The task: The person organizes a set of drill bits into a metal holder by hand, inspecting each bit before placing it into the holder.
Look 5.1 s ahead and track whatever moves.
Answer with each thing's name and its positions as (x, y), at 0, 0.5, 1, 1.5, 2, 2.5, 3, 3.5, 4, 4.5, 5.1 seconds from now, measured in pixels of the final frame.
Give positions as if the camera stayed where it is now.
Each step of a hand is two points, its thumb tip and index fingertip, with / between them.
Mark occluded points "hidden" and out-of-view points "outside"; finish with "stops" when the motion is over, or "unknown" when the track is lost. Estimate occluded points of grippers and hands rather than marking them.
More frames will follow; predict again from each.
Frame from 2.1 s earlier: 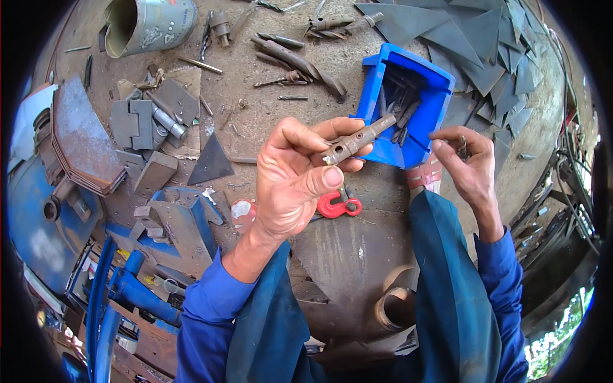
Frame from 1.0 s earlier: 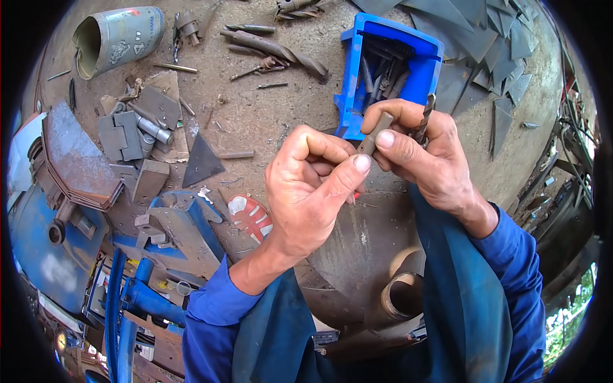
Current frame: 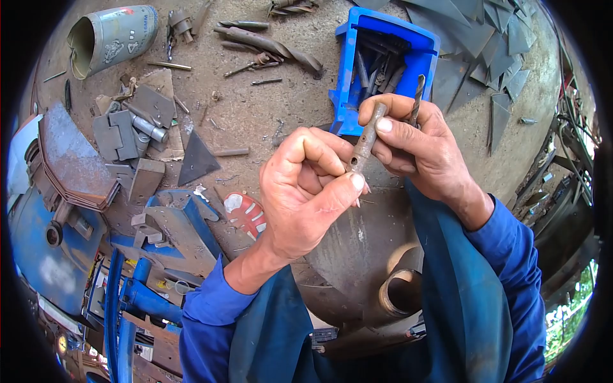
rusty hollow cylindrical metal holder: (368, 138) (361, 138) (352, 149) (356, 146) (360, 136) (367, 128) (367, 123) (363, 133) (375, 122) (355, 135) (350, 142)
dark twist drill bit: (417, 101) (402, 101) (377, 118) (382, 109) (396, 100) (407, 95) (414, 93) (409, 100) (414, 93) (391, 106) (375, 119)
left hand: (355, 175)/(337, 170) (364, 176)/(344, 143) (362, 165)/(340, 141) (362, 164)/(348, 143) (357, 165)/(345, 141) (349, 182)/(325, 186) (376, 233)/(352, 238) (370, 217)/(354, 222) (345, 161)/(338, 150) (345, 153)/(338, 128) (353, 155)/(339, 136)
right hand: (382, 118)/(359, 123) (377, 114)/(354, 126) (361, 134)/(344, 157) (368, 126)/(348, 144) (377, 113)/(358, 127) (387, 114)/(368, 114) (390, 109)/(370, 108) (384, 117)/(366, 117) (394, 104)/(375, 111) (374, 116)/(359, 142) (361, 125)/(349, 165)

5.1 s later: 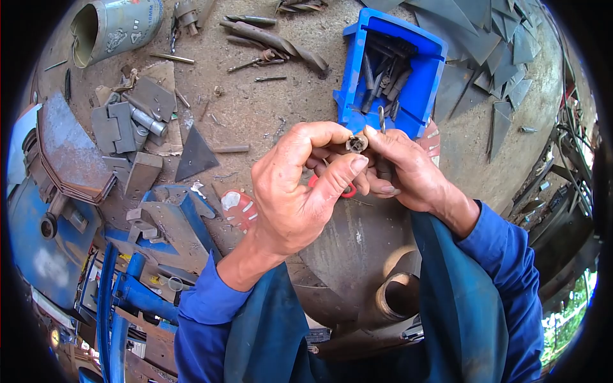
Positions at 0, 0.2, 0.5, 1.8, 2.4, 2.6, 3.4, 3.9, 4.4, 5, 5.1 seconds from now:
rusty hollow cylindrical metal holder: (357, 144) (359, 144) (359, 145) (357, 155) (368, 162) (374, 167) (382, 173) (370, 166) (359, 166) (363, 171) (362, 170)
dark twist drill bit: (382, 122) (382, 121) (381, 122) (372, 132) (372, 141) (373, 141) (377, 141) (377, 185) (377, 198) stops
left hand: (361, 157)/(347, 138) (362, 159)/(348, 139) (361, 159)/(349, 138) (362, 169)/(345, 152) (377, 180)/(357, 163) (379, 185)/(358, 163) (368, 174)/(364, 168) (353, 166)/(362, 156) (344, 156)/(355, 137) (354, 160)/(356, 146) (354, 160)/(355, 145)
right hand: (368, 127)/(353, 167) (370, 125)/(356, 173) (368, 126)/(359, 179) (361, 136)/(352, 188) (364, 145)/(358, 196) (365, 143)/(360, 194) (366, 144)/(363, 203) (363, 145)/(353, 194) (353, 153)/(346, 199) (353, 164)/(346, 202) (354, 163)/(347, 202)

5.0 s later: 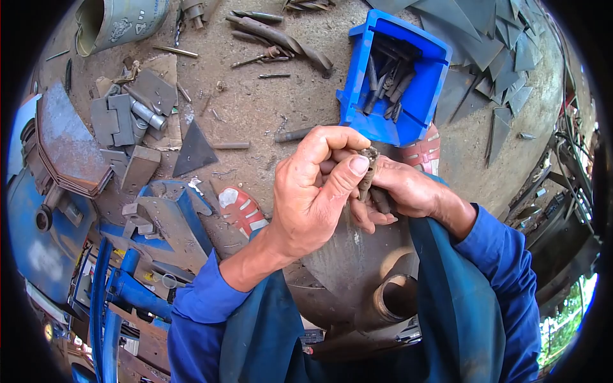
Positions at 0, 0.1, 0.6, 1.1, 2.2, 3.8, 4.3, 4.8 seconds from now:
rusty hollow cylindrical metal holder: (367, 170) (367, 170) (368, 169) (359, 159) (361, 153) (357, 156) stops
dark twist drill bit: (380, 199) (380, 198) (381, 197) (374, 163) (386, 128) (385, 132) stops
short thin black drill bit: (274, 76) (274, 76) (274, 76) (274, 76) (274, 76) hidden (268, 89) (283, 106)
left hand: (360, 159)/(361, 145) (359, 158)/(361, 144) (358, 158)/(360, 142) (347, 147)/(351, 142) (255, 92)/(249, 77) (269, 84)/(270, 78) (271, 91)/(270, 86) (298, 108)/(289, 104)
right hand: (356, 163)/(348, 201) (357, 163)/(349, 201) (357, 162)/(350, 201) (362, 143)/(350, 186) (371, 143)/(360, 160) (366, 145)/(361, 162) stops

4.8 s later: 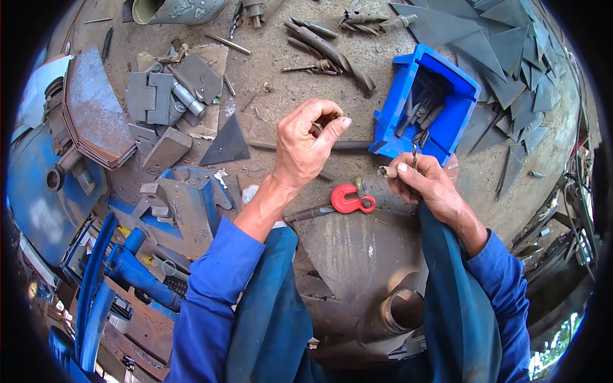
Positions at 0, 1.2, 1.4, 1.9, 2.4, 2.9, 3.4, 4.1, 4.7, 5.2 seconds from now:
rusty hollow cylindrical metal holder: (389, 171) (377, 193) (376, 196) (376, 195) (389, 175) (390, 171) (488, 164) (461, 168) (439, 179) (433, 176)
dark twist drill bit: (415, 158) (402, 171) (400, 175) (401, 172) (409, 158) (418, 159) (447, 163) (489, 169) (472, 177) (472, 176)
short thin black drill bit: (330, 117) (387, 131) hidden hidden hidden hidden hidden hidden hidden hidden
slender silvery drill bit: (297, 69) (297, 69) (297, 69) (304, 72) (324, 105) (345, 119) (344, 129) (346, 119) (348, 108) (348, 108)
left hand: (345, 121)/(338, 116) (387, 147)/(393, 117) (375, 127)/(380, 105) (292, 80)/(290, 73) (314, 117)/(322, 101) (334, 121)/(332, 130) (336, 127)/(331, 131) (357, 120)/(355, 113) (420, 174)/(418, 165) (377, 137)/(367, 146)
right hand: (399, 164)/(392, 179) (385, 183)/(389, 190) (384, 190)/(388, 195) (386, 187)/(388, 190) (394, 169)/(390, 181) (402, 166)/(394, 175) (485, 160)/(481, 164) (472, 170)/(452, 169) (446, 180)/(431, 182) (444, 179)/(432, 180)

